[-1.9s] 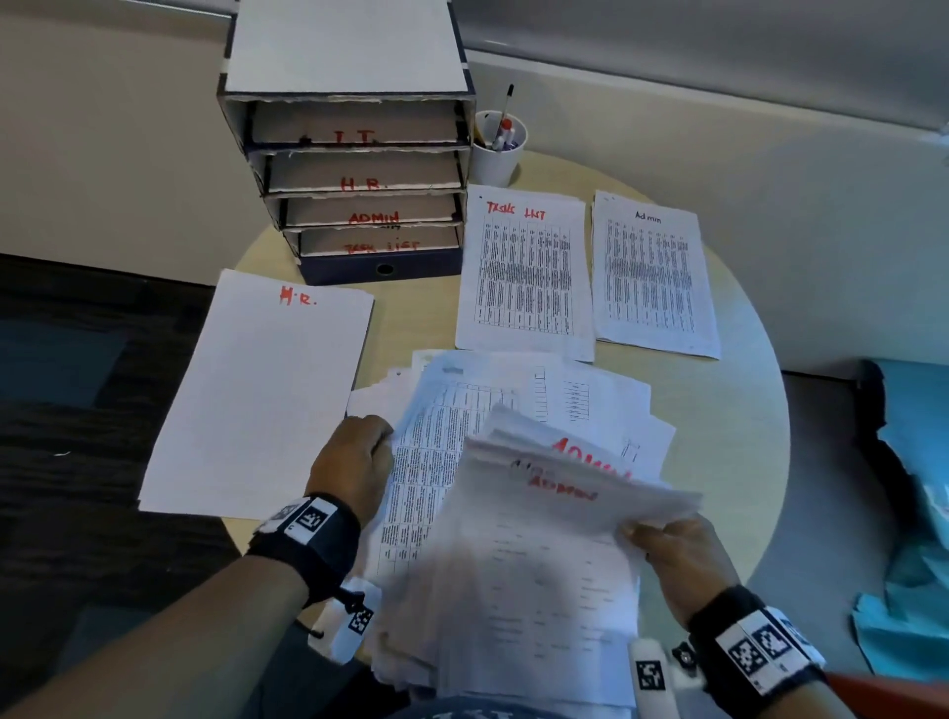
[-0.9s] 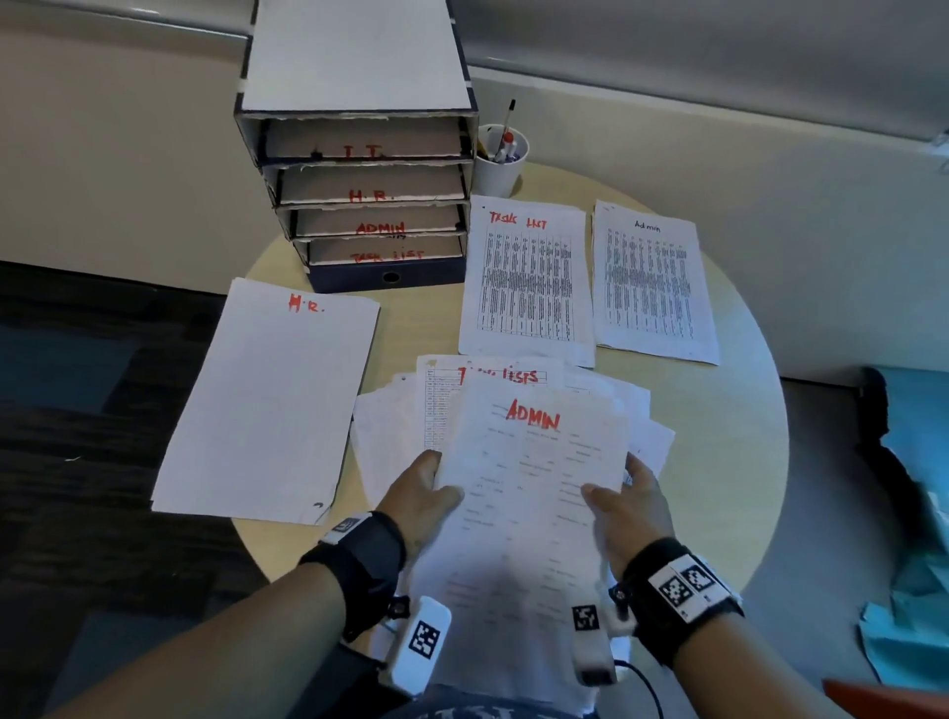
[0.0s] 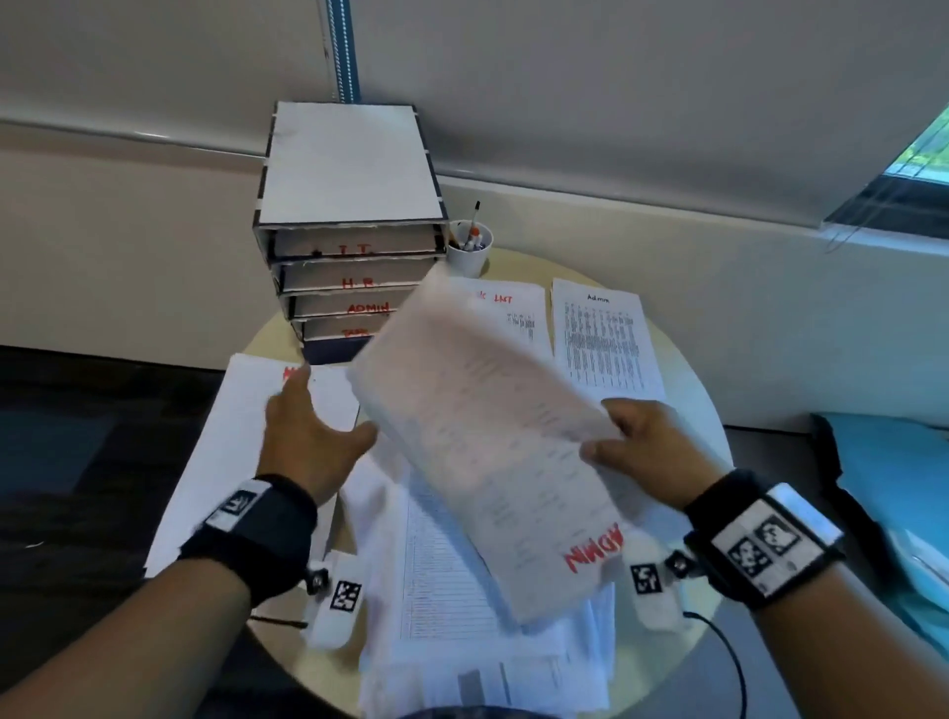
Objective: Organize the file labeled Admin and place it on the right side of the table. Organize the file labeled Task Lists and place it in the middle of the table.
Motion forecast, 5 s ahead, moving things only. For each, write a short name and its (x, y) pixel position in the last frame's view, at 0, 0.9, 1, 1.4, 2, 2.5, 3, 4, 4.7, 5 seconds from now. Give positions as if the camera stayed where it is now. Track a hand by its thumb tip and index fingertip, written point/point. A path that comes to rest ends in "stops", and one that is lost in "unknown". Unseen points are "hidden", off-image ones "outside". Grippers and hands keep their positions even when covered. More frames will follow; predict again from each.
papers labeled ADMIN in red: (489, 445) (500, 420) (499, 423) (520, 415) (606, 486) (641, 337) (606, 347) stops
papers labeled TASKS LISTS: (445, 571) (445, 571) (445, 571) (445, 571) (445, 571) (445, 571) (445, 571) (468, 517) (522, 620) (530, 590)
left hand: (378, 428)/(314, 371) (424, 430)/(427, 406) (422, 433)/(421, 410) (439, 391)/(447, 397) (501, 424)/(505, 381) unknown
right hand: (582, 448)/(593, 449) (545, 460)/(548, 444) (542, 461)/(546, 440) (606, 410)/(667, 343) (650, 447)/(655, 455) (692, 385)/(686, 393) (654, 370)/(668, 370) (538, 527)/(569, 494) (574, 577)/(584, 568) (592, 548)/(579, 530)

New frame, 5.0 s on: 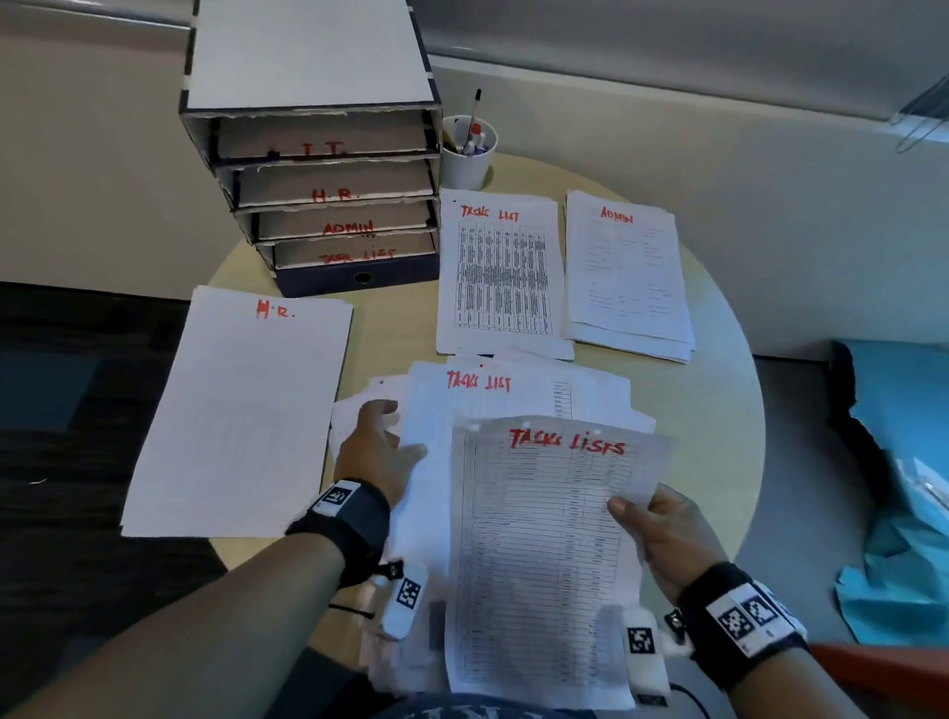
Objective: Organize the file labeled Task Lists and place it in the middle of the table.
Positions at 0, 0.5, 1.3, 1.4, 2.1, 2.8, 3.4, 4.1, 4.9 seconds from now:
papers labeled TASKS LISTS: (544, 560) (521, 565) (549, 543) (547, 543) (531, 541) (526, 552) (633, 541) (591, 542) (512, 474)
left hand: (421, 441)/(395, 410) (386, 420)/(391, 434) (426, 461)/(403, 441) (418, 459)/(396, 456) (417, 454)/(387, 447) (440, 518)/(460, 514) (445, 497)/(411, 435) (408, 416)/(411, 394) (472, 399)/(478, 407)
right hand: (615, 510)/(596, 484) (584, 503)/(584, 472) (609, 491)/(641, 437) (612, 499)/(608, 467) (593, 494)/(594, 481) (583, 506)/(588, 487) (687, 531)/(660, 483) (656, 521)/(644, 484) (566, 419)/(569, 352)

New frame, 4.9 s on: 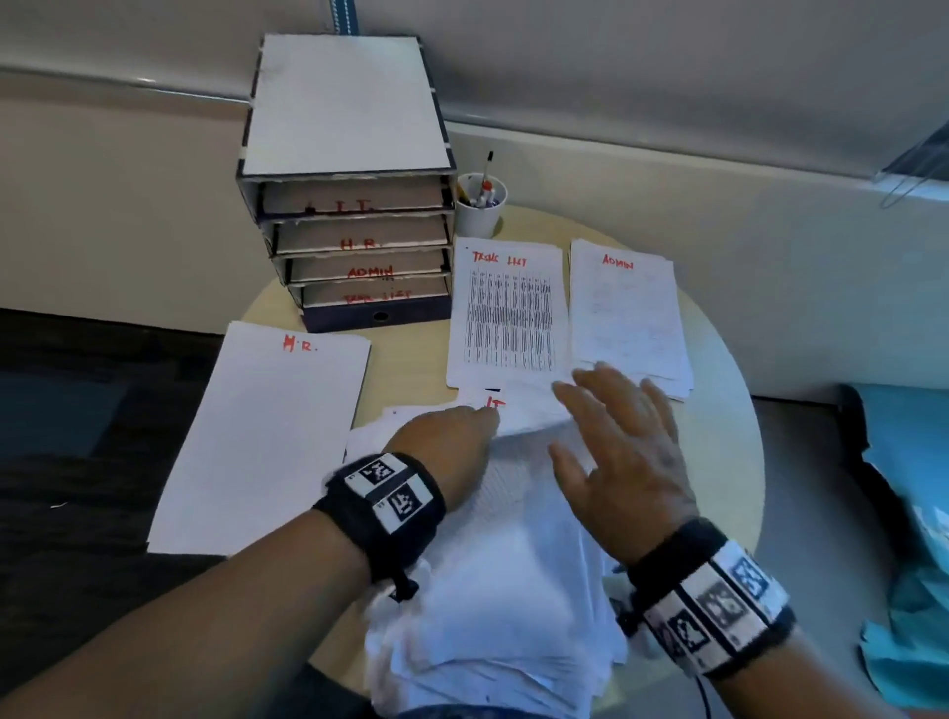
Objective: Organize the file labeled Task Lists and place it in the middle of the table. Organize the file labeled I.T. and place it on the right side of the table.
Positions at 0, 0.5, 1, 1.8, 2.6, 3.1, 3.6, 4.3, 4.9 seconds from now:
papers labeled TASKS LISTS: (512, 497) (523, 407) (536, 364) (546, 451) (565, 342) (511, 311) stops
papers labeled I.T.: (489, 608) (489, 608) (489, 608) (489, 608) (489, 608) (489, 608) (489, 608) (516, 546) (510, 553)
left hand: (477, 428)/(482, 436) (430, 398)/(397, 360) (462, 388)/(455, 359) (503, 396)/(508, 401) (448, 532)/(444, 467) (439, 537)/(442, 469) (442, 494)/(422, 452) (417, 513)/(440, 510) (414, 431)/(419, 430)
right hand: (562, 447)/(564, 386) (617, 418)/(616, 417) (567, 428)/(583, 415) (615, 425)/(604, 384) (621, 394)/(613, 399) (570, 326)/(593, 334) (543, 556)/(569, 504) (582, 527)/(583, 509) (593, 541)/(585, 527)

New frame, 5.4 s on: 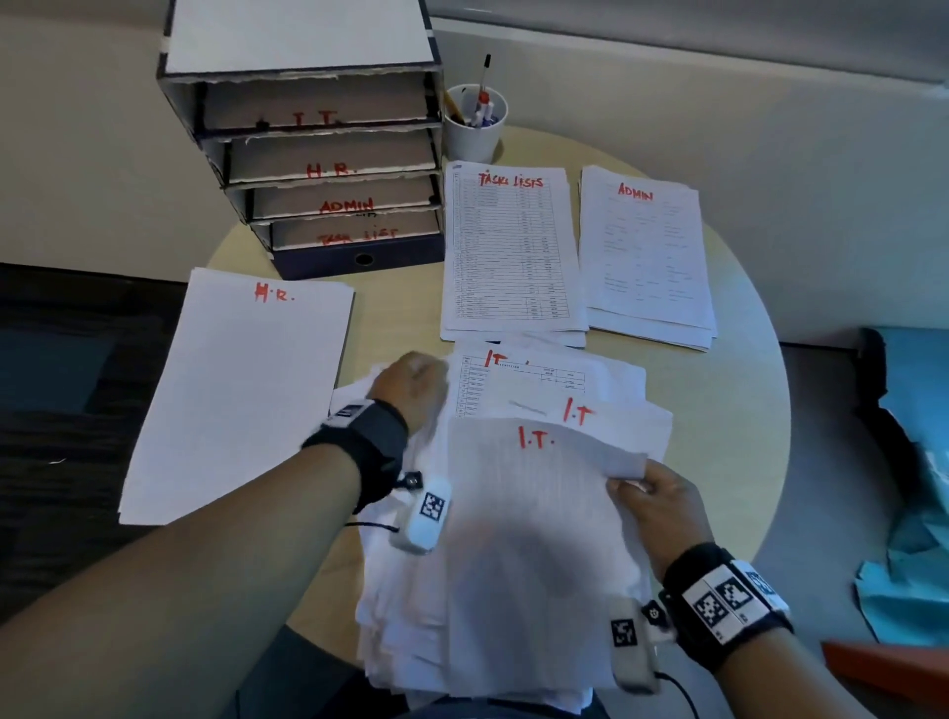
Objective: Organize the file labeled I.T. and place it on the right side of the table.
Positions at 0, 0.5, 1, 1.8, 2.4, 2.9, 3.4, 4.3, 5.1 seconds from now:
papers labeled I.T.: (541, 549) (525, 569) (519, 560) (541, 569) (543, 550) (537, 583) (524, 557) (538, 559) (557, 539)
left hand: (451, 363)/(450, 369) (482, 394)/(461, 370) (438, 379)/(421, 382) (427, 405)/(433, 395) (433, 392)/(425, 404) (393, 391)/(391, 408) (450, 435)/(416, 452) (427, 413)/(417, 425) (481, 435)/(457, 401)
right hand: (610, 483)/(605, 471) (620, 533)/(592, 518) (610, 520)/(586, 505) (614, 503)/(616, 493) (621, 506)/(618, 491) (614, 514)/(592, 509) (612, 502)/(603, 504) unknown

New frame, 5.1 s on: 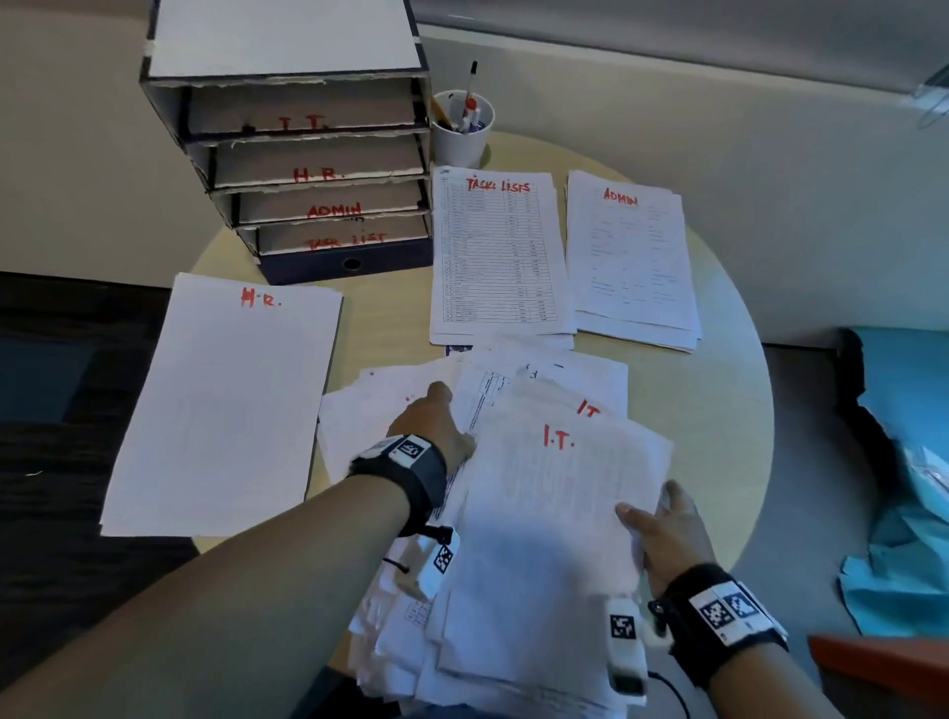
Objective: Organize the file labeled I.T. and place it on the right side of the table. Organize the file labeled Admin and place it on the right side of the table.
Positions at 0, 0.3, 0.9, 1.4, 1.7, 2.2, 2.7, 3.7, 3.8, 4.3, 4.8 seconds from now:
papers labeled I.T.: (549, 541) (530, 548) (523, 478) (507, 468) (530, 477) (539, 235) (491, 353) (743, 489) (735, 492) (674, 484) (675, 455)
papers labeled Admin in black: hidden (495, 371) (441, 489) (441, 489) (441, 489) (441, 489) (441, 489) (441, 489) (441, 489) (441, 489) (433, 467)
left hand: (472, 438)/(447, 405) (426, 435)/(400, 441) (455, 429)/(445, 403) (494, 412)/(507, 403) (371, 374)/(361, 349) (401, 333)/(406, 304) (397, 387)/(404, 360) (437, 507)/(422, 454) (432, 514)/(418, 450) (423, 505)/(384, 464) (386, 459)/(352, 435)
right hand: (618, 512)/(642, 481) (593, 506)/(586, 471) (595, 438)/(588, 406) (537, 427)/(511, 371) (649, 408)/(646, 416) (561, 391)/(564, 388) (551, 408)/(561, 386) (823, 528)/(817, 544) (806, 527)/(800, 537) (734, 504)/(741, 517) (572, 473)/(582, 444)

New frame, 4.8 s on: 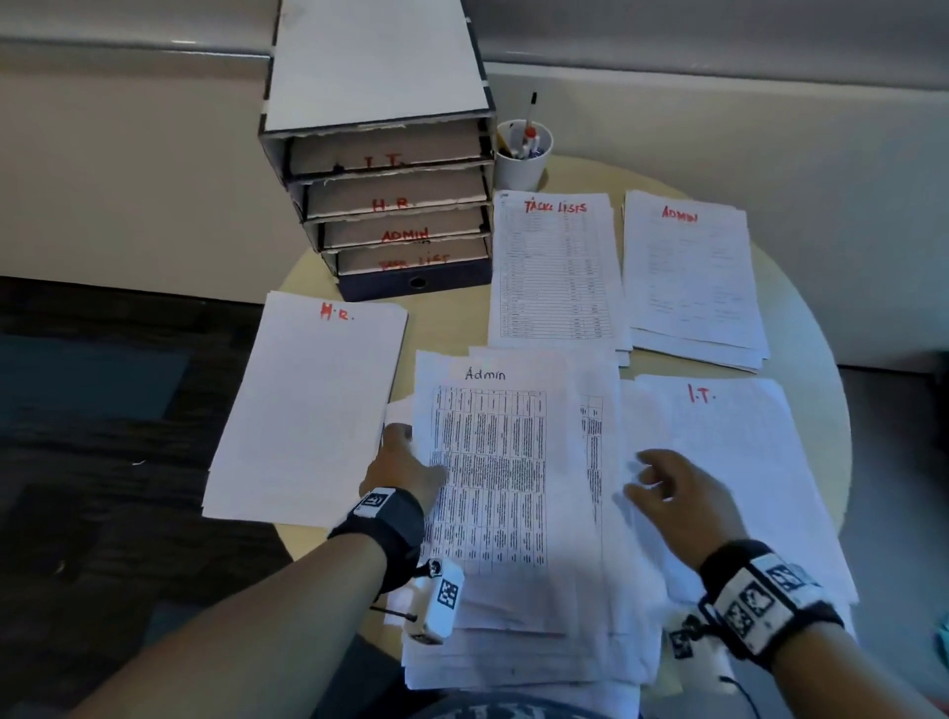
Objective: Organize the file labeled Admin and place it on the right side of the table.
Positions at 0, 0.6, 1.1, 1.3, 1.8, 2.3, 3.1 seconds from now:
papers labeled Admin in black: (489, 474) (473, 474) (531, 526) (546, 551) (559, 573) (539, 559) (546, 549)
left hand: (445, 465)/(415, 440) (412, 437)/(405, 462) (415, 450)/(443, 436) (473, 460)/(432, 421) (444, 438)/(415, 454) (455, 480)/(455, 485) (446, 451)/(425, 428)
right hand: (627, 488)/(637, 461) (559, 480)/(590, 444) (598, 500)/(601, 482) (615, 521)/(616, 501) (654, 531)/(645, 515) (624, 506)/(617, 491) (621, 508)/(621, 497)

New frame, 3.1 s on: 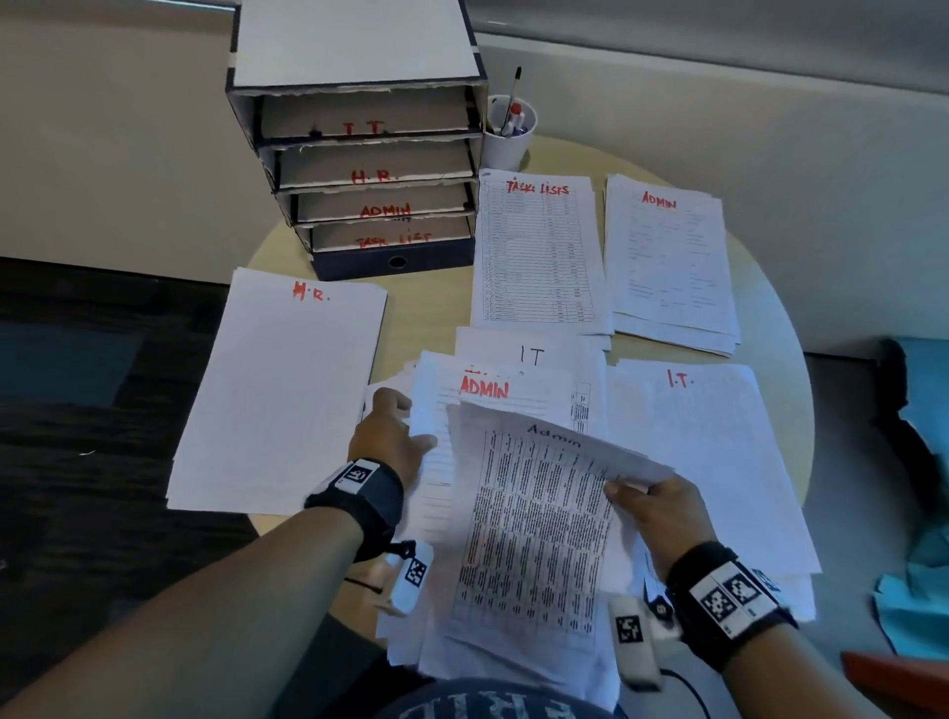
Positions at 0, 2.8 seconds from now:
left hand: (430, 435)/(408, 412) (442, 445)/(444, 405)

